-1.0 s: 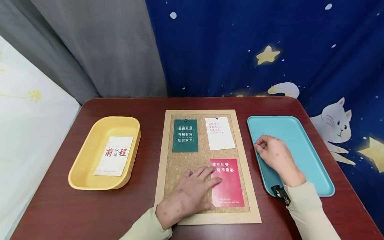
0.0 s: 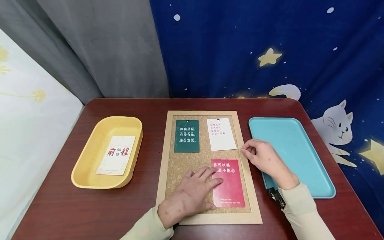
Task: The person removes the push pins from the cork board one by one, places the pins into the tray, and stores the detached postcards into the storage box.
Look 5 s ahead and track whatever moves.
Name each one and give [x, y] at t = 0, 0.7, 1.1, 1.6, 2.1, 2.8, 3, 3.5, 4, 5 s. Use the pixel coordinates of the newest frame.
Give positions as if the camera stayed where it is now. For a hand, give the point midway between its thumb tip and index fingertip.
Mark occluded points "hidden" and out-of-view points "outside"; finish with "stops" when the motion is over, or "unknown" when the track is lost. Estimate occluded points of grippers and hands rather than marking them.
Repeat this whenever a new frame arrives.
red postcard with white text: [228, 183] [228, 183] [228, 183] [228, 183] [228, 182] [228, 182] [228, 181] [229, 180] [228, 177] [226, 174]
right hand: [239, 152] [232, 158] [231, 160] [231, 160] [232, 160] [230, 161] [230, 161] [232, 159] [232, 158] [233, 156]

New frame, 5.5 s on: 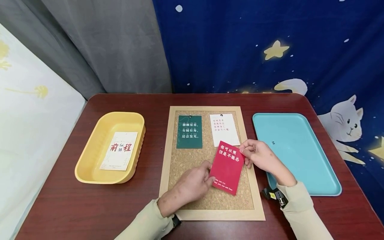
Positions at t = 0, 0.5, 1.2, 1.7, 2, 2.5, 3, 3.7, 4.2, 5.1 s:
red postcard with white text: [228, 168] [225, 165] [224, 159] [220, 155] [218, 153] [213, 151] [208, 146] [203, 143] [198, 142] [191, 141]
left hand: [210, 177] [208, 172] [207, 167] [203, 162] [200, 162] [195, 159] [190, 156] [186, 152] [181, 151] [174, 149]
right hand: [237, 152] [237, 151] [236, 144] [234, 140] [231, 140] [227, 137] [220, 132] [215, 128] [211, 128] [205, 127]

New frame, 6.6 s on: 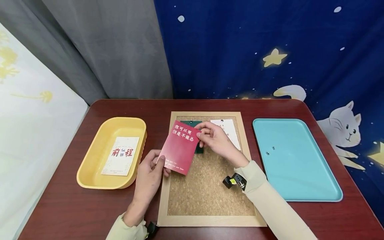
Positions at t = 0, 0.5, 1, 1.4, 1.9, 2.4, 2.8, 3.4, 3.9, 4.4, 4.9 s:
red postcard with white text: [179, 147] [176, 147] [171, 147] [165, 147] [161, 147] [158, 147] [157, 149] [152, 149] [149, 150] [144, 150] [137, 150]
left hand: [162, 156] [158, 156] [153, 155] [147, 155] [142, 154] [139, 154] [138, 155] [133, 156] [128, 156] [123, 156] [117, 156]
right hand: [192, 132] [189, 131] [183, 130] [178, 130] [174, 131] [172, 131] [171, 133] [166, 133] [163, 133] [159, 133] [153, 133]

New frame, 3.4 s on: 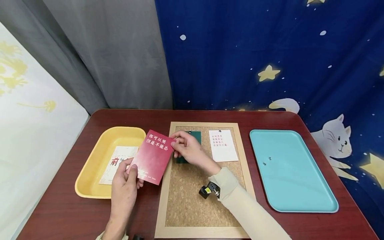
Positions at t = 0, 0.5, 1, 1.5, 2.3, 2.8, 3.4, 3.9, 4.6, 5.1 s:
red postcard with white text: [152, 157] [149, 158] [144, 157] [138, 157] [131, 154] [127, 154] [124, 154] [122, 157] [117, 157] [116, 156]
left hand: [133, 163] [129, 164] [124, 163] [117, 163] [111, 160] [105, 160] [103, 161] [100, 163] [94, 164] [93, 166]
right hand: [166, 141] [163, 141] [159, 141] [154, 141] [147, 139] [142, 139] [139, 141] [137, 143] [132, 141] [129, 140]

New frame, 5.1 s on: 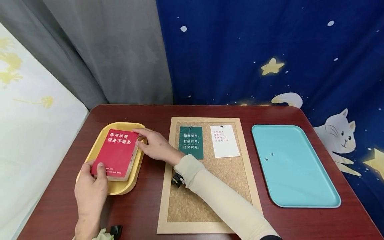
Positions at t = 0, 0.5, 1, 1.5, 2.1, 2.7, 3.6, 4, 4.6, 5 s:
red postcard with white text: [116, 153] [116, 154] [116, 156] [117, 155] [118, 156] [121, 159] [123, 161] stops
left hand: [93, 163] [95, 162] [96, 163] [99, 165] [100, 168] [104, 168] [107, 169] [106, 169] [108, 162] [120, 157]
right hand: [130, 136] [129, 137] [126, 137] [126, 137] [129, 141] [130, 142] [131, 144] [130, 144] [133, 137] [150, 136]

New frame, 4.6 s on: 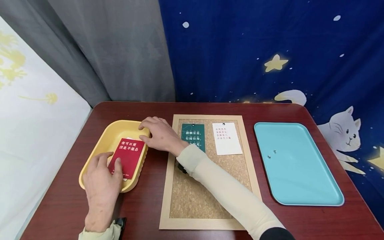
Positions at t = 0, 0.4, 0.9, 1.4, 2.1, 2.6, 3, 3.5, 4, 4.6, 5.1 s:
left hand: [111, 159] [122, 154] [150, 153] [176, 157] [188, 158] [197, 158] [204, 158] [209, 158] [214, 158] stops
right hand: [135, 134] [152, 133] [172, 131] [185, 130] [197, 127] [205, 127] [212, 128] [218, 129] [221, 128] [221, 125] [221, 124]

